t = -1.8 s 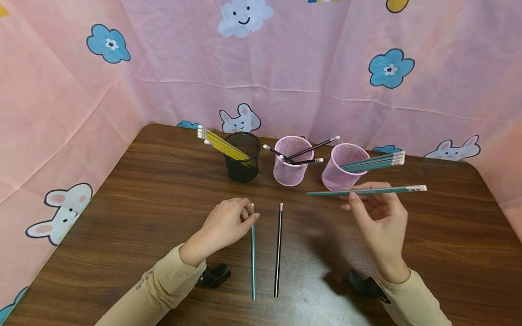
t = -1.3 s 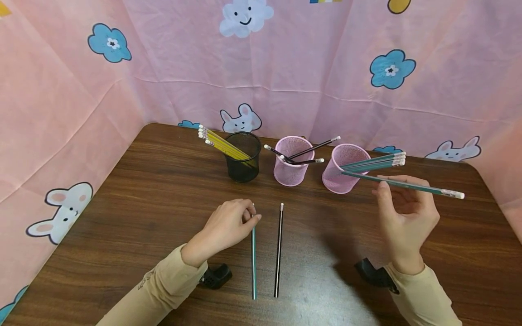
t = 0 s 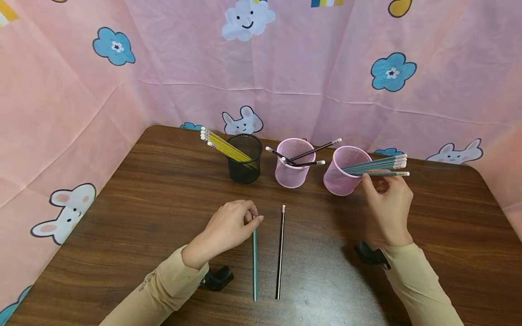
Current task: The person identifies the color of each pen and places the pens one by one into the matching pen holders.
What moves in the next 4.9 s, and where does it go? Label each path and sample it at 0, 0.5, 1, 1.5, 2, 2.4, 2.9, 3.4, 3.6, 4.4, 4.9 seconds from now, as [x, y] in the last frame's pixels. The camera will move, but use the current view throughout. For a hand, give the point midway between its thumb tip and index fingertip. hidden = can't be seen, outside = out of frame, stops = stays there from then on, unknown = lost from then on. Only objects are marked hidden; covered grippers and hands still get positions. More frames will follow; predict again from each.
black pencil with white eraser: [281, 252] [281, 252] [281, 252] [281, 252] [281, 252] [277, 250] [275, 239] [279, 228] [280, 218] [281, 173] [280, 164]
left hand: [251, 219] [254, 220] [262, 220] [268, 222] [271, 231] [273, 234] [276, 223] [280, 205] [281, 200] [272, 171] [264, 165]
right hand: [359, 175] [353, 174] [360, 175] [361, 182] [358, 188] [353, 191] [355, 191] [358, 191] [359, 191] stops

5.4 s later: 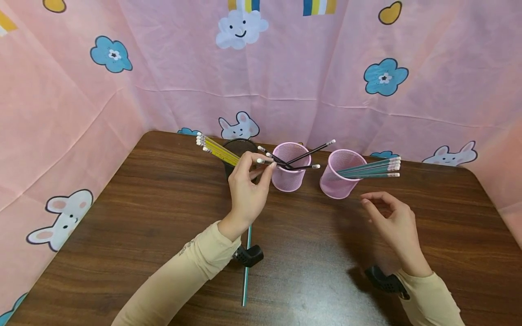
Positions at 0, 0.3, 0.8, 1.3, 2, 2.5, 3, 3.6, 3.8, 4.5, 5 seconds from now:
left hand: [263, 163] [265, 160] [266, 159] [266, 158] [259, 175] [243, 192] [235, 202] [232, 210] stops
right hand: [354, 200] [354, 199] [351, 200] [343, 203] [337, 205] [326, 211] [308, 226] [282, 235] [272, 237] [246, 241] [240, 247]

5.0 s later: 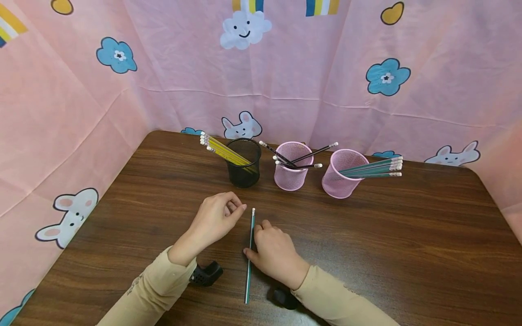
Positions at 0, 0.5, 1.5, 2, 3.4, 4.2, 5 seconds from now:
teal pencil with white eraser: [250, 255] [262, 247] [293, 250] [313, 242] [371, 185] [398, 180] [377, 175]
right hand: [243, 245] [253, 243] [281, 243] [300, 226] [366, 182] [383, 176] [359, 170]

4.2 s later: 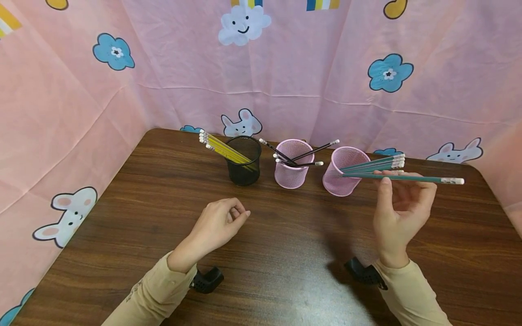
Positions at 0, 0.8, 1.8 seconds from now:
teal pencil with white eraser: [401, 178] [379, 173] hidden
right hand: [386, 174] [360, 168] unknown

